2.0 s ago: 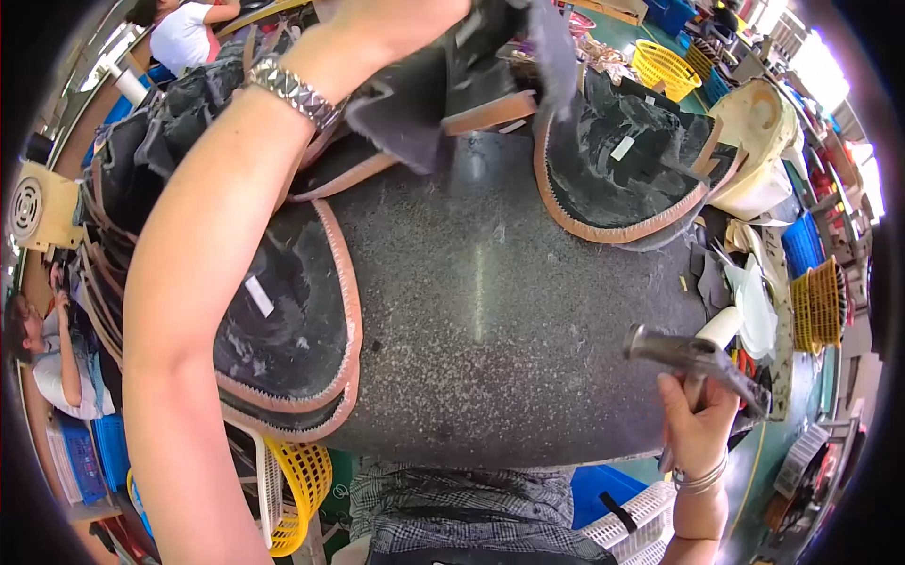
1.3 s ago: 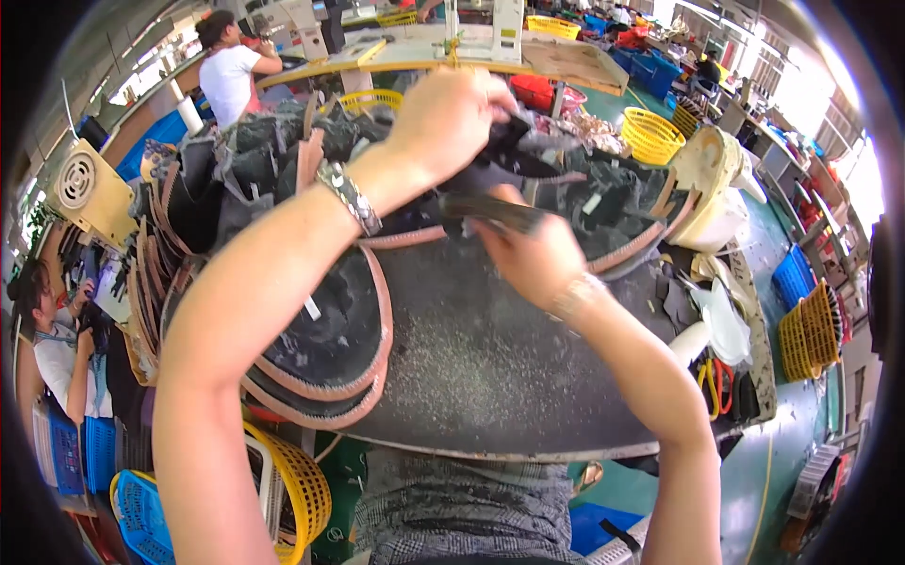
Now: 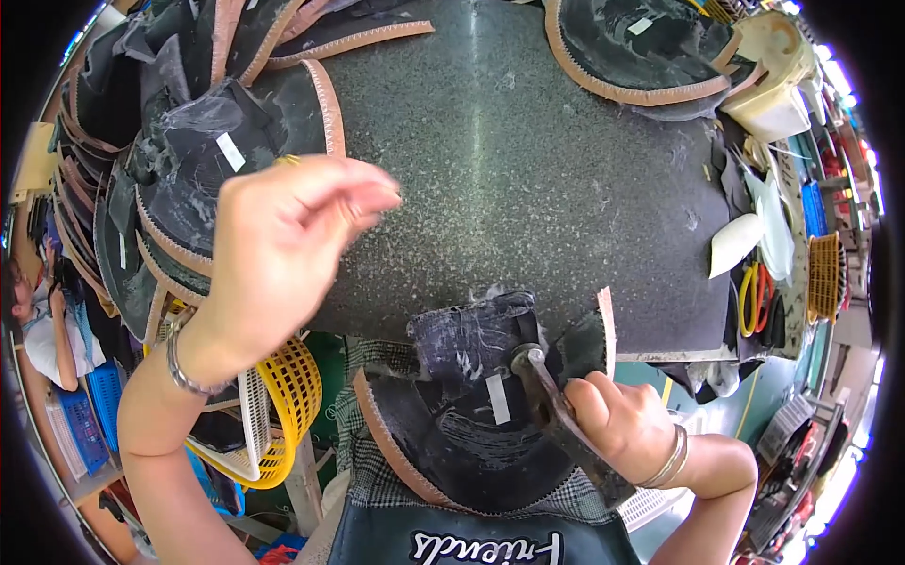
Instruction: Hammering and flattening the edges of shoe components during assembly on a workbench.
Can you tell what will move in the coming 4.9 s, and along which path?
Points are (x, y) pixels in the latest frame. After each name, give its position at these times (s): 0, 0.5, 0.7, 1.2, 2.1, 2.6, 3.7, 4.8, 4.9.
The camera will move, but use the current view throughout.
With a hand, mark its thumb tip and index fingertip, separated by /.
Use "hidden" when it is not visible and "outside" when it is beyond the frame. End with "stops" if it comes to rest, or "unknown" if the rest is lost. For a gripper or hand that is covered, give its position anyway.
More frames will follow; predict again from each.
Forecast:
metal cobbler's hammer: (566, 421) (581, 422) (584, 421) (603, 403) (603, 359) (595, 352) (607, 351) (618, 336) (583, 348)
black shoe upper with tan trim: (484, 407) (482, 398) (480, 401) (488, 392) (482, 385) (484, 390) stops
left hand: (368, 188)/(390, 180) (499, 302)/(506, 298) (463, 201)/(481, 190) (486, 294)/(495, 284) (478, 307)/(500, 288) (457, 308)/(487, 293) (475, 310)/(490, 286) (443, 325)/(479, 311) (444, 326)/(479, 312)
right hand: (569, 418)/(574, 397) (574, 414)/(578, 393) (573, 412)/(579, 392) (584, 409)/(584, 380) (596, 370)/(587, 335) (574, 342)/(579, 318) (591, 361)/(587, 336) (596, 346)/(587, 313) (568, 353)/(557, 321)

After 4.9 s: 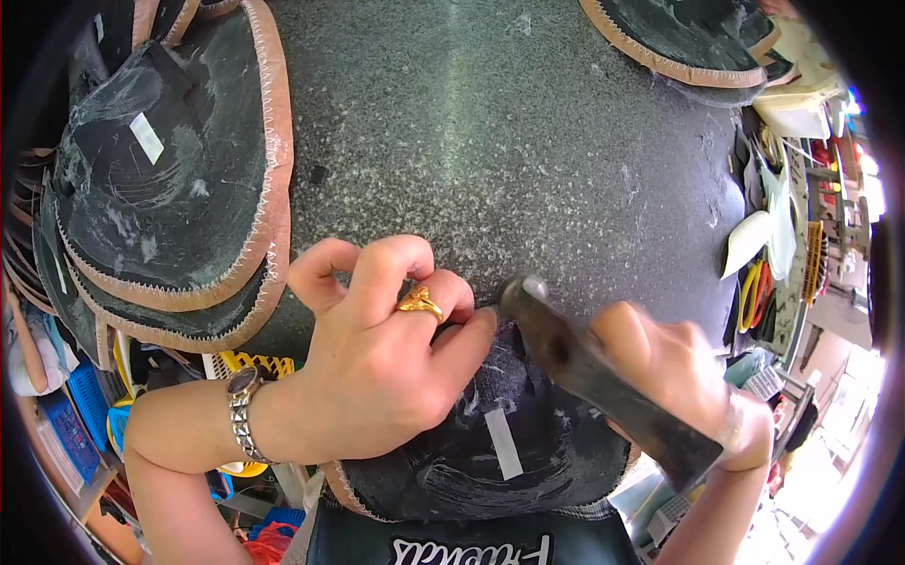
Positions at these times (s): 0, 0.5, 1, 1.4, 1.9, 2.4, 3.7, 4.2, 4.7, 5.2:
metal cobbler's hammer: (601, 379) (616, 376) (584, 384) (620, 364) (608, 368) (588, 381) (562, 366) (546, 371) (572, 347) (575, 349)
black shoe upper with tan trim: (488, 427) (480, 430) (473, 433) (467, 434) (462, 418) (462, 418) (458, 420) (460, 424) (467, 427) (464, 430)
left hand: (435, 343)/(479, 329) (433, 342)/(466, 325) (424, 355)/(445, 339) (409, 347)/(427, 338) (412, 315)/(434, 300) (390, 338)/(421, 321) (392, 341)/(405, 313) (402, 352)/(405, 308) (421, 358)/(412, 318) (424, 357)/(414, 315)
right hand: (581, 380)/(574, 347) (574, 372)/(589, 348) (552, 384)/(578, 359) (572, 374)/(579, 344) (589, 378)/(591, 349) (563, 389)/(568, 362) (548, 376)/(534, 346) (518, 363)/(534, 333) (541, 355)/(539, 321) (554, 357)/(546, 341)

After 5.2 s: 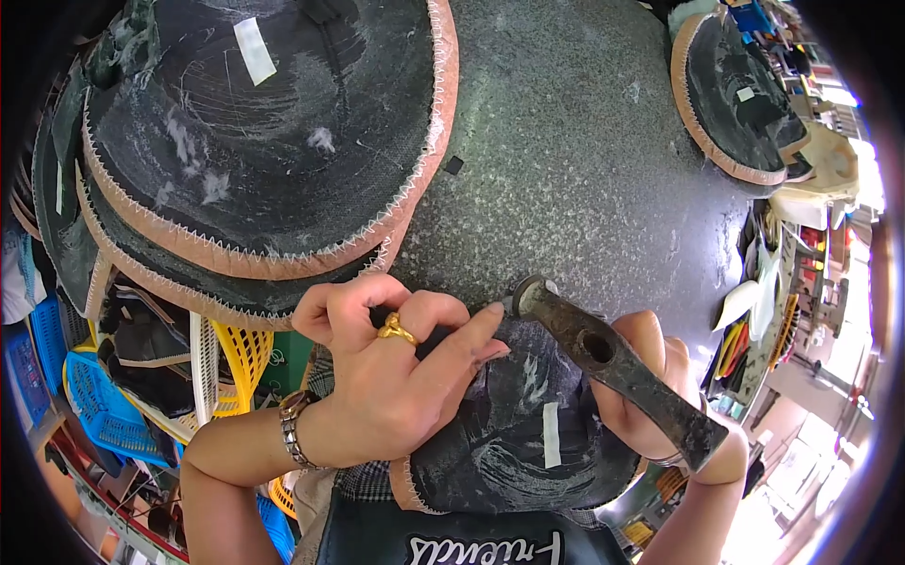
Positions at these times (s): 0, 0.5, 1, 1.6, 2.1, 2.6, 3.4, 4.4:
metal cobbler's hammer: (617, 364) (604, 374) (624, 360) (631, 357) (611, 380) (642, 345) (702, 334) (665, 313)
black shoe upper with tan trim: (520, 427) (522, 426) (528, 426) (529, 425) (528, 424) (527, 413) (521, 393) (240, 108)
left hand: (480, 356)/(495, 316) (472, 359)/(506, 323) (491, 354)/(497, 316) (479, 352)/(494, 336) (464, 363)/(491, 349) (487, 352)/(514, 323) (530, 363)/(538, 314) outside
right hand: (594, 369)/(596, 355) (582, 370)/(605, 344) (594, 374)/(591, 334) (605, 358)/(618, 325) (586, 370)/(608, 345) (622, 351)/(627, 336) (662, 342)/(672, 320) (642, 320)/(645, 339)

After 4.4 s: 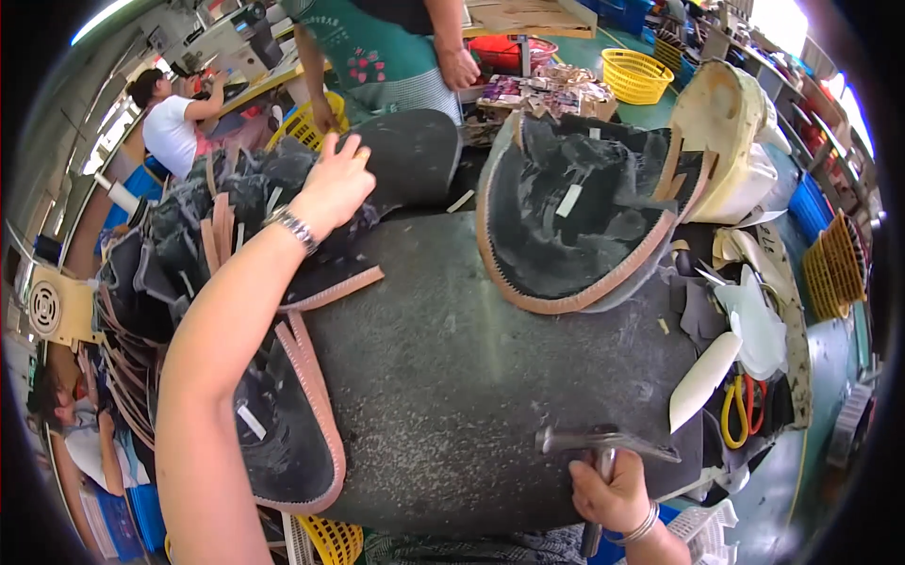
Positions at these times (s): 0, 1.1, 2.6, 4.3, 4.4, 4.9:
metal cobbler's hammer: (605, 452) hidden (542, 564) (560, 533) (559, 525) (551, 523)
black shoe upper with tan trim: (328, 257) (519, 563) (477, 550) stops
left hand: (348, 200)/(358, 190) (483, 549)/(490, 514) (437, 506)/(438, 491) (462, 500)/(470, 483) (456, 500)/(467, 489) (457, 508)/(461, 490)
right hand: (577, 468)/(588, 482) (688, 431)/(692, 435) (535, 562)/(538, 550) (555, 531)/(547, 514) (552, 532)/(545, 514) (547, 525)/(538, 511)

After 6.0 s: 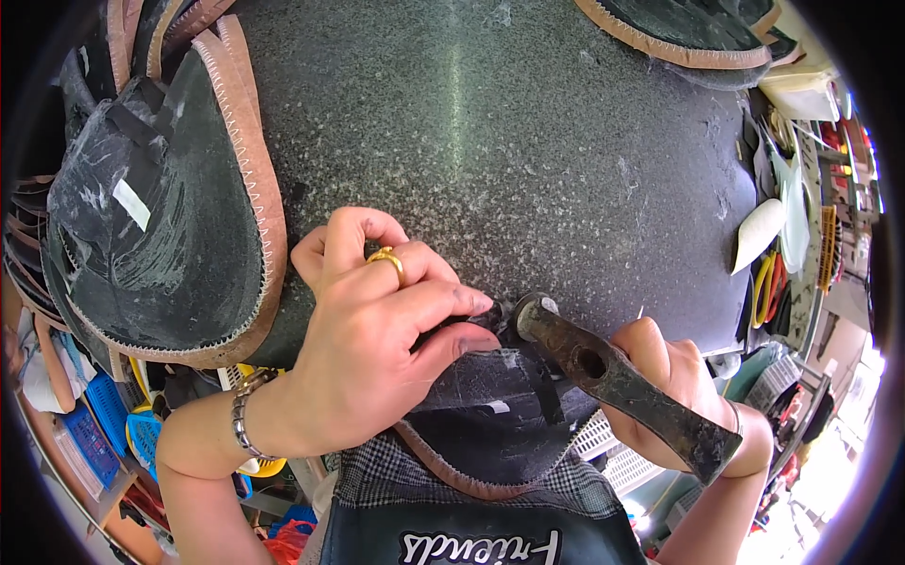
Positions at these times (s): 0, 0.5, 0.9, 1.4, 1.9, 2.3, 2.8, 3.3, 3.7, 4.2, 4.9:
metal cobbler's hammer: (617, 381) (625, 367) (616, 371) (629, 371) (617, 373) (598, 386) (615, 371) (626, 355) (651, 323) (609, 356) (651, 328)
left hand: (467, 329)/(474, 306) (463, 338)/(480, 316) (468, 342)/(474, 315) (463, 341)/(485, 320) (465, 347)/(473, 318) (456, 346)/(474, 332) (445, 357)/(465, 339) (476, 293)/(496, 279) (429, 326)/(476, 300) (404, 339)/(452, 313) (439, 327)/(472, 302)
right hand: (602, 384)/(606, 358) (608, 371)/(607, 346) (608, 368)/(598, 345) (608, 370)/(612, 345) (603, 371)/(601, 346) (569, 376)/(585, 345) (604, 373)/(587, 348) (614, 361)/(627, 342) (607, 331)/(617, 306) (576, 357)/(572, 318) (626, 351)/(633, 336)

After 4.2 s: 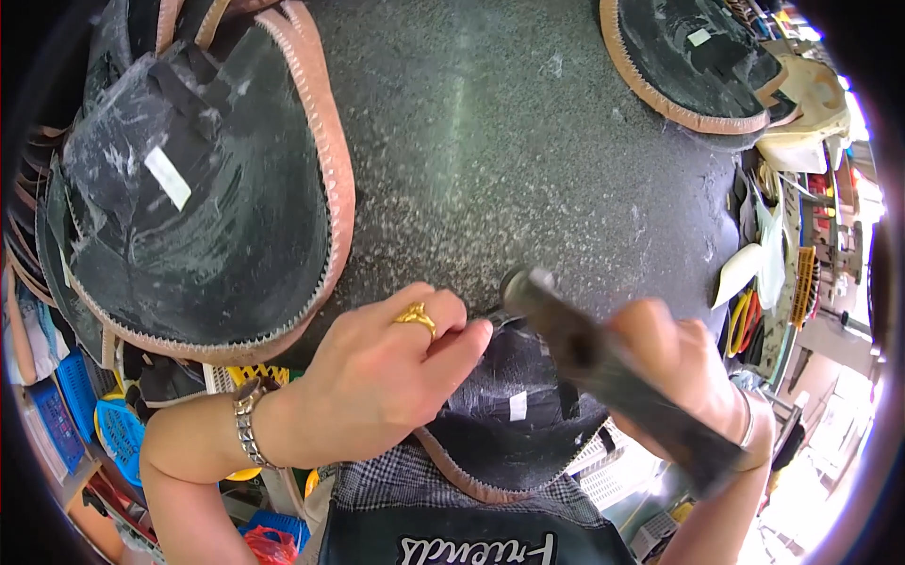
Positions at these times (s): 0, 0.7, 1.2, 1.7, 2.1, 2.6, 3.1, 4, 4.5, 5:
metal cobbler's hammer: (617, 376) (650, 355) (627, 374) (615, 387) (624, 362) (603, 365) (618, 363) (580, 386) (606, 354) (746, 357)
black shoe upper with tan trim: (509, 405) (516, 408) (508, 402) (507, 401) (505, 401) (501, 404) (514, 404) (518, 410) (525, 403) (540, 428)
left hand: (432, 352)/(485, 331) (470, 343)/(506, 322) (450, 355)/(485, 327) (447, 344)/(463, 324) (457, 352)/(466, 317) (458, 356)/(463, 315) (458, 362)/(467, 325) (461, 363)/(476, 355) (475, 384)/(479, 360) (536, 387)/(518, 313)
right hand: (587, 376)/(589, 342) (627, 373)/(635, 360) (607, 384)/(607, 359) (567, 378)/(609, 361) (605, 379)/(587, 350) (589, 367)/(582, 345) (588, 378)/(595, 355) (578, 366)/(594, 346) (595, 373)/(601, 330) (698, 359)/(715, 349)

